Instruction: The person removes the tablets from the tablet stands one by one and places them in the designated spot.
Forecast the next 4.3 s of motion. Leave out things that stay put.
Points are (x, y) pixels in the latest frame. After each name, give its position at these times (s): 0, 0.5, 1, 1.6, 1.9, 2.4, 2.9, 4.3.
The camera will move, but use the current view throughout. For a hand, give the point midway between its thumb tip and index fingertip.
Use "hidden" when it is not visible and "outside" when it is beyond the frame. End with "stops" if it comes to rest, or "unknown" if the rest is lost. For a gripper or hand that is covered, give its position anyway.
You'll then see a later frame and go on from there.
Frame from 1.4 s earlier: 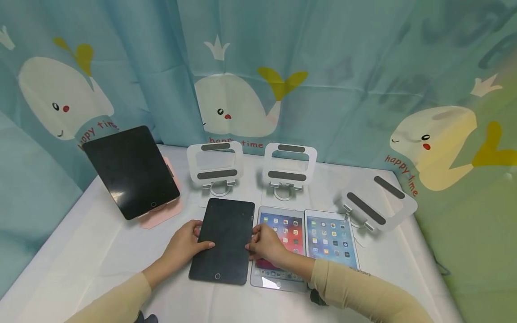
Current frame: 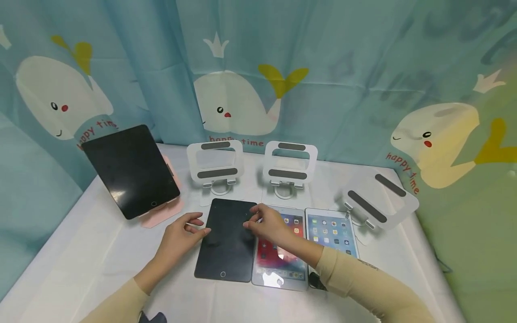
left hand: (204, 223) (186, 211) (156, 205) (137, 198) (127, 194) (116, 191) (111, 184) (109, 185)
right hand: (247, 219) (234, 204) (223, 195) (212, 187) (207, 179) (199, 170) (184, 169) (160, 175)

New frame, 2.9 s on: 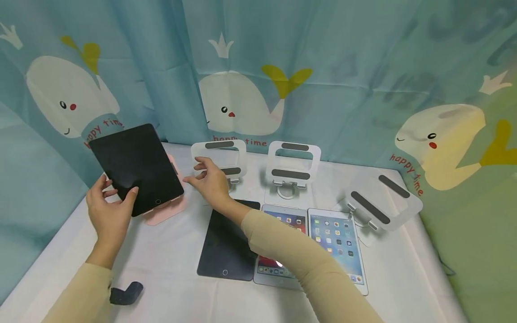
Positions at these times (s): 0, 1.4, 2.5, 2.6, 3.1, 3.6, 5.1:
black tablet: (137, 170) (136, 170) (133, 175) (133, 176) (132, 176) (126, 176) (163, 227)
left hand: (117, 182) (114, 182) (117, 191) (117, 193) (113, 192) (106, 192) (134, 232)
right hand: (188, 168) (164, 174) (170, 171) (170, 171) (169, 171) (168, 174) (194, 233)

